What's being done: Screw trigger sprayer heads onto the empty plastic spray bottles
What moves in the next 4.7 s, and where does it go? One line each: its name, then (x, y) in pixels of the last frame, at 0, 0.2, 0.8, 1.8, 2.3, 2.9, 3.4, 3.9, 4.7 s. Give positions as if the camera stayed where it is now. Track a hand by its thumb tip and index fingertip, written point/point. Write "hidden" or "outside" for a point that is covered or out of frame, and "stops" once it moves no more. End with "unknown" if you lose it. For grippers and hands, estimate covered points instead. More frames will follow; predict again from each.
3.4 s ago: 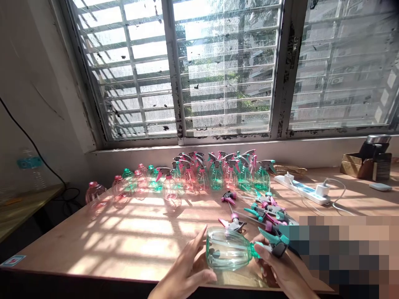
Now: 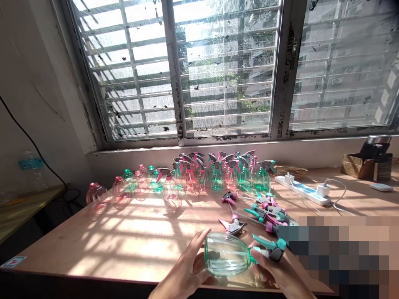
left hand: (213, 279)/(208, 231) (213, 284)/(206, 230) (215, 294)/(208, 235) (215, 293)/(207, 230) (215, 296)/(209, 230) (216, 287)/(208, 232) (215, 291)/(207, 231) (215, 289)/(207, 231) (213, 282)/(206, 230)
right hand: (252, 248)/(258, 266) (253, 247)/(256, 265) (253, 244)/(252, 252) (253, 243)/(252, 249) (252, 245)/(253, 251) (252, 242)/(252, 247) (252, 243)/(252, 250) (251, 242)/(253, 257) (252, 243)/(251, 250)

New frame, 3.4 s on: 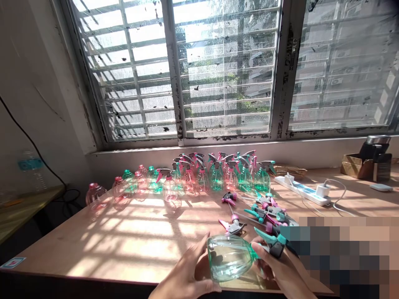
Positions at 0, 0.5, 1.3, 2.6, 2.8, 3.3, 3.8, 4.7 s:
green clear spray bottle: (229, 257) (228, 257) (228, 253) (229, 253) (229, 254) (228, 255) (228, 253) (225, 250)
left hand: (214, 292)/(207, 231) (215, 290)/(207, 231) (213, 283)/(206, 230) (210, 275)/(206, 231) (212, 280)/(206, 230) (212, 285)/(205, 230) (213, 283)/(204, 228) (212, 274)/(202, 226)

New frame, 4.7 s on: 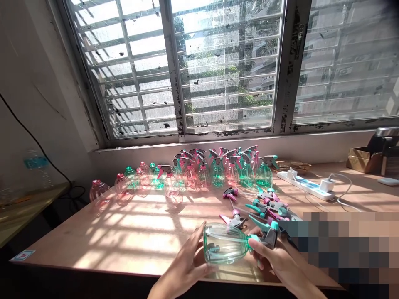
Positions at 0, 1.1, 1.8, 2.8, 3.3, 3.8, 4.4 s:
teal and grey trigger sprayer head: (268, 235) (269, 236) (270, 236) (268, 240) (270, 238) (270, 236) (267, 247)
left hand: (212, 268)/(203, 221) (213, 270)/(204, 223) (210, 275)/(204, 224) (212, 270)/(204, 223) (211, 268)/(204, 224) (212, 269)/(205, 224) (214, 278)/(206, 223)
right hand: (250, 238)/(252, 245) (251, 239)/(259, 263) (251, 239)/(252, 249) (249, 241)/(248, 246) (250, 239)/(257, 260) (251, 236)/(256, 253) (247, 248)/(247, 251)

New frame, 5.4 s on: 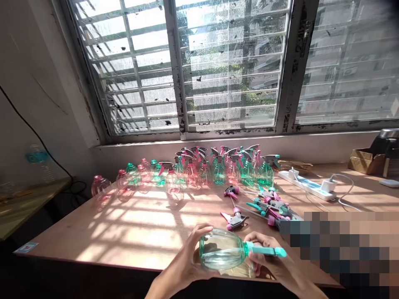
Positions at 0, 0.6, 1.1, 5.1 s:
green clear spray bottle: (221, 250) (201, 219) (200, 217) (188, 184)
teal and grey trigger sprayer head: (267, 250) (204, 197) (200, 204) (186, 160)
green clear spray bottle: (158, 176) (158, 176) (158, 176) (169, 225)
left hand: (219, 282)/(214, 233) (206, 233)/(200, 203) (213, 220)/(209, 194) (175, 228)/(163, 204)
right hand: (246, 253)/(245, 249) (211, 203)/(215, 195) (208, 211)/(208, 214) (262, 209)/(261, 210)

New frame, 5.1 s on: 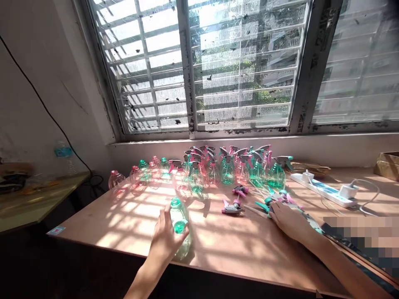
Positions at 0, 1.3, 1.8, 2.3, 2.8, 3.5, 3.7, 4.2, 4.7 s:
green clear spray bottle: (179, 219) (217, 224) (228, 229) (236, 239) (236, 239) stops
teal and grey trigger sprayer head: (272, 204) hidden (268, 230) (275, 248) (277, 257) stops
left hand: (184, 223)/(173, 199) (206, 237)/(218, 209) (228, 250)/(220, 213) (231, 264)/(222, 219) (227, 262)/(217, 215) (227, 262)/(218, 214) (224, 265)/(217, 214) (225, 266)/(216, 214) (227, 268)/(216, 214)

